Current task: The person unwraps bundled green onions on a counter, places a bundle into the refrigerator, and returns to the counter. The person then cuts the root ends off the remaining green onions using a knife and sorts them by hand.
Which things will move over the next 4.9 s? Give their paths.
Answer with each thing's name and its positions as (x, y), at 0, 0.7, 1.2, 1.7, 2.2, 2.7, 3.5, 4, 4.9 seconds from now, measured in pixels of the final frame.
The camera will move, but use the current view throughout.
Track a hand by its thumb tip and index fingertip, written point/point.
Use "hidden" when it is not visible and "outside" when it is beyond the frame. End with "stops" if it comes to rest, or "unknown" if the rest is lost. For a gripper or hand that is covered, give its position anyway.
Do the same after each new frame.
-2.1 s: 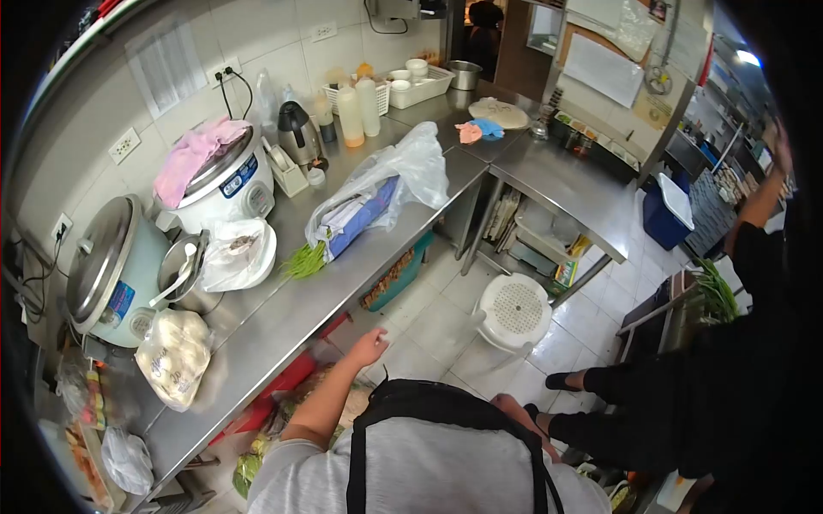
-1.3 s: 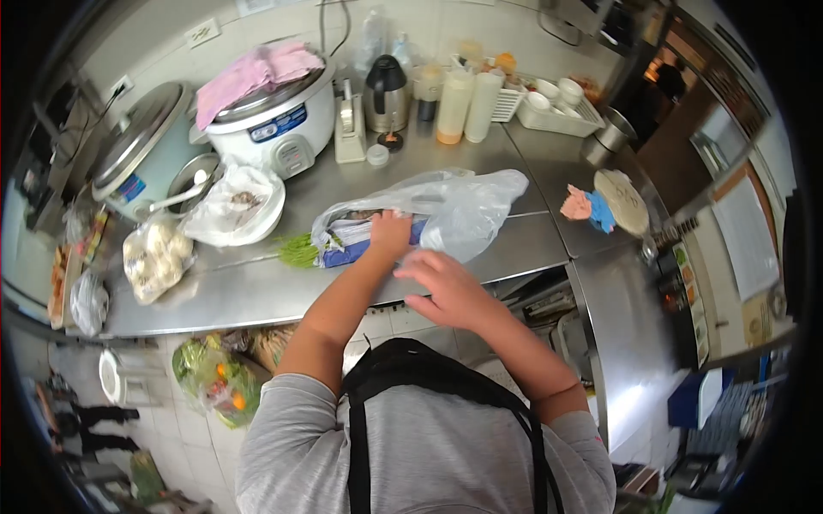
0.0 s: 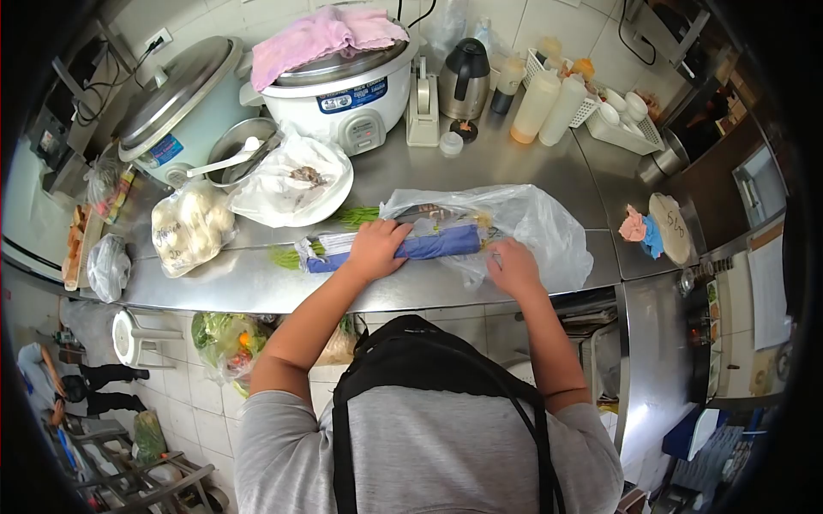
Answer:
green onion bundle in purple paper: (392, 247) (384, 249) (389, 248) (417, 245) (514, 222) (562, 222) (609, 219) (678, 220) (619, 232)
torn purple and white paper wrapper: hidden hidden hidden (376, 238) (416, 173) (439, 154) (441, 129) (364, 183) (443, 217)
left hand: (402, 261)/(408, 228) (407, 250)/(395, 249) (396, 251)/(393, 254) (353, 215)/(350, 220) (348, 158)/(348, 161) (371, 152)/(372, 159) (374, 142)/(377, 144) (334, 200)/(338, 200) (440, 240)/(440, 230)
right hand: (489, 265)/(489, 251) (430, 260)/(411, 222) (431, 261)/(420, 232) (466, 271)/(458, 232) (546, 266)/(547, 227) (575, 267)/(578, 230) (610, 269)/(613, 234) (666, 239)/(658, 222) (622, 230)/(609, 223)

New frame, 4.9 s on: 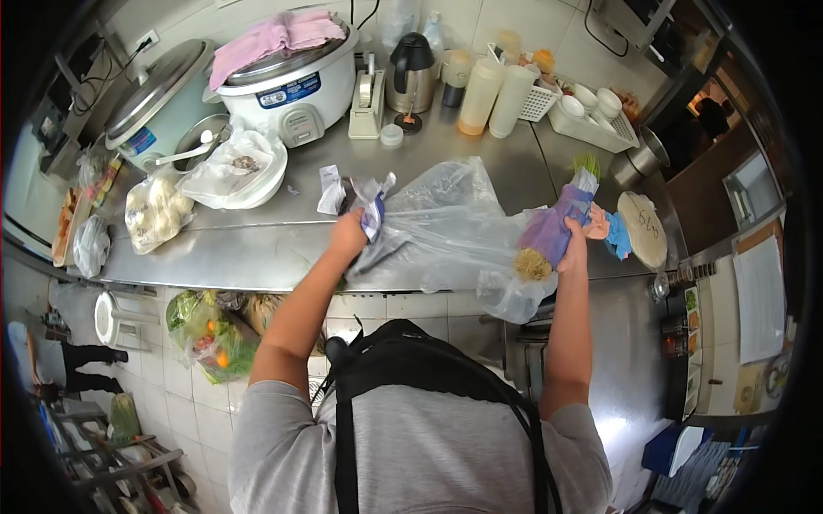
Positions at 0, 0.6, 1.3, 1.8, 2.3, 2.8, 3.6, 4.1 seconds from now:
green onion bundle in purple paper: (561, 221) (536, 212) (529, 206) (504, 194) (492, 194) stops
green onion bundle in dark gray paper: (392, 251) (392, 251) (392, 251) (392, 251) (392, 251) (346, 216) (361, 173) (323, 207)
large translucent plastic bag: (450, 231) (450, 231) (446, 220) (438, 227) (416, 214) (385, 202) (369, 231) (288, 258)
torn purple and white paper wrapper: (366, 203) (341, 231) (395, 214) (385, 221) (346, 200) hidden hidden hidden
left hand: (361, 225)/(364, 216) (360, 273)/(365, 262) (429, 238)/(425, 216) (415, 270)/(419, 232) (303, 214)/(303, 209) (290, 213)/(295, 206) (281, 215)/(281, 210) (278, 222)/(273, 204)
right hand: (565, 219)/(552, 212) (537, 225)/(515, 222) (526, 227)/(538, 208) (500, 192)/(515, 163) (383, 236)/(376, 235) (332, 216)/(322, 200) (324, 192)/(314, 179) (272, 233)/(259, 189)

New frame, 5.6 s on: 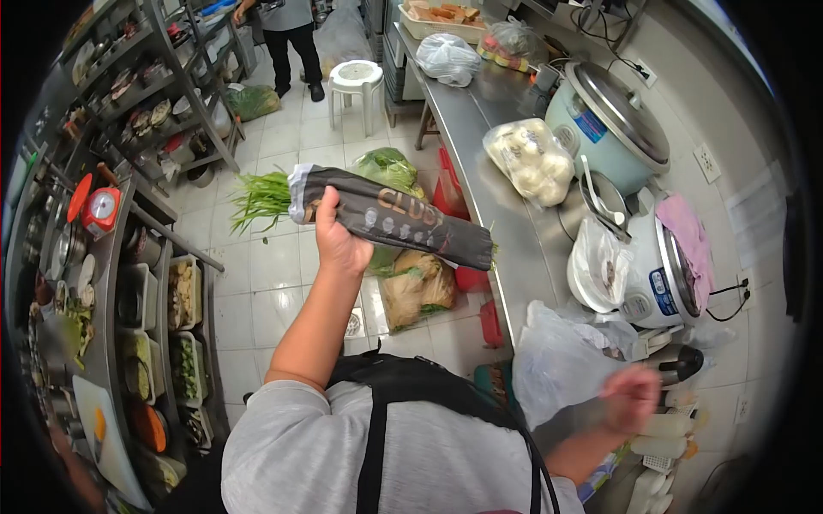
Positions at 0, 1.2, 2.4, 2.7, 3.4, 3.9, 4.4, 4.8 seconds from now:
green onion bundle in dark gray paper: (379, 213) (257, 95) (264, 44) (265, 29) (332, 15) (372, 8) (370, 28) (372, 30)
left hand: (325, 188)/(349, 178) (263, 84)/(231, 76) (263, 38)/(267, 40) (267, 23)/(270, 25) (313, 4)/(321, 10) outside outside outside
right hand: (642, 411)/(635, 371) (258, 104)/(259, 86) (264, 44)/(271, 29) (275, 31)/(283, 16) (318, 16)/(333, 11) (344, 10)/(360, 7) (339, 24)/(354, 25) (340, 27)/(354, 29)

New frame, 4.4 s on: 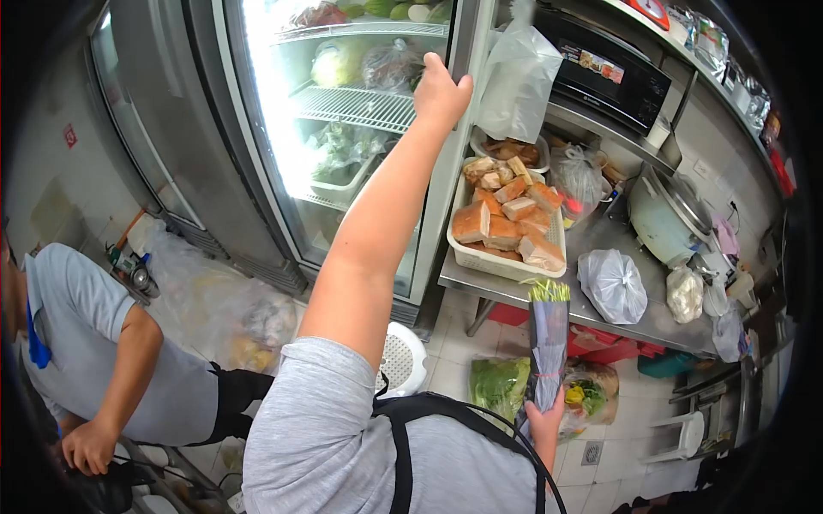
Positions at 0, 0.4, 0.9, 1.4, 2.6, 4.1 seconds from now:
green onion bundle in dark gray paper: (548, 350) (559, 351) (552, 325) (500, 305) (478, 252) (399, 231)
glass refrigerator door: (350, 135) (346, 153) (254, 202) (172, 249) (168, 231) (177, 183)
left hand: (470, 76)/(439, 65) (465, 86)/(448, 83) (214, 187)/(218, 168) (81, 274)/(87, 257) (90, 282)/(77, 288) (98, 251)/(76, 270)
right hand: (528, 404)/(557, 379) (533, 403)/(563, 383) (534, 377)/(558, 355) (502, 353)/(517, 323) (485, 315)/(501, 281) (389, 290)/(421, 260)

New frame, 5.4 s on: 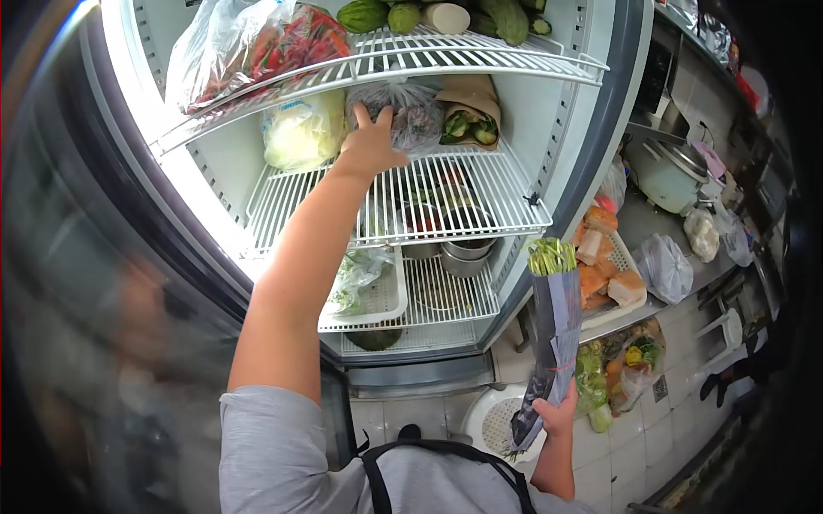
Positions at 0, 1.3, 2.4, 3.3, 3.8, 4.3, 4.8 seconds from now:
green onion bundle in dark gray paper: (554, 337) (426, 165) (429, 156) stops
knotted clear bag of dark vegetables: (399, 116) (292, 186) (303, 198) (306, 191) (301, 188) (295, 161) (298, 157)
left hand: (400, 157)/(385, 110) (241, 236)/(231, 238) (245, 233)/(230, 235) (250, 227)/(236, 230) (245, 219)/(212, 203) (313, 201)/(266, 167) (311, 199)/(264, 168)
right hand: (536, 403)/(556, 362) (398, 109)/(426, 85) (369, 73)/(375, 57) (460, 94)/(454, 69) (614, 368)/(619, 342) (561, 492)/(559, 485) (546, 502)/(548, 496)

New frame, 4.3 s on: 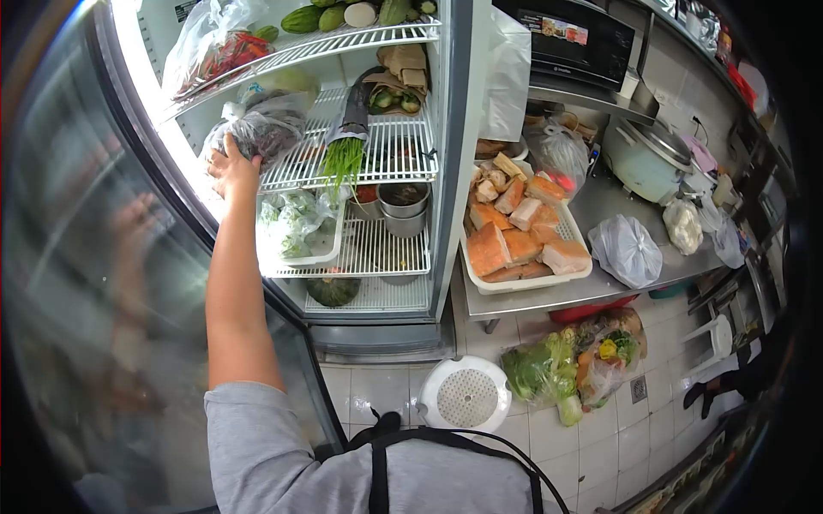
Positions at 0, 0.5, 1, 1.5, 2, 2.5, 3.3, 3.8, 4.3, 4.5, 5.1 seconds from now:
glass refrigerator door: (129, 296) (129, 296) (207, 289) (255, 328) hidden hidden hidden hidden hidden hidden hidden
left hand: (258, 158)/(227, 135) (258, 157)/(226, 136) (344, 352)/(323, 334) (408, 435)/(401, 431) (519, 433)/(508, 426) (612, 386)/(606, 380) (647, 382)/(638, 384) (699, 318)/(696, 321) (735, 252)/(732, 238) (733, 261)/(727, 251) (735, 239)/(732, 228)
right hand: (506, 478)/(505, 470) (482, 482)/(487, 477) outside outside outside outside (676, 480)/(675, 478) (713, 403)/(711, 405) (720, 370)/(717, 372) (733, 340)/(730, 342) (733, 255)/(730, 246)

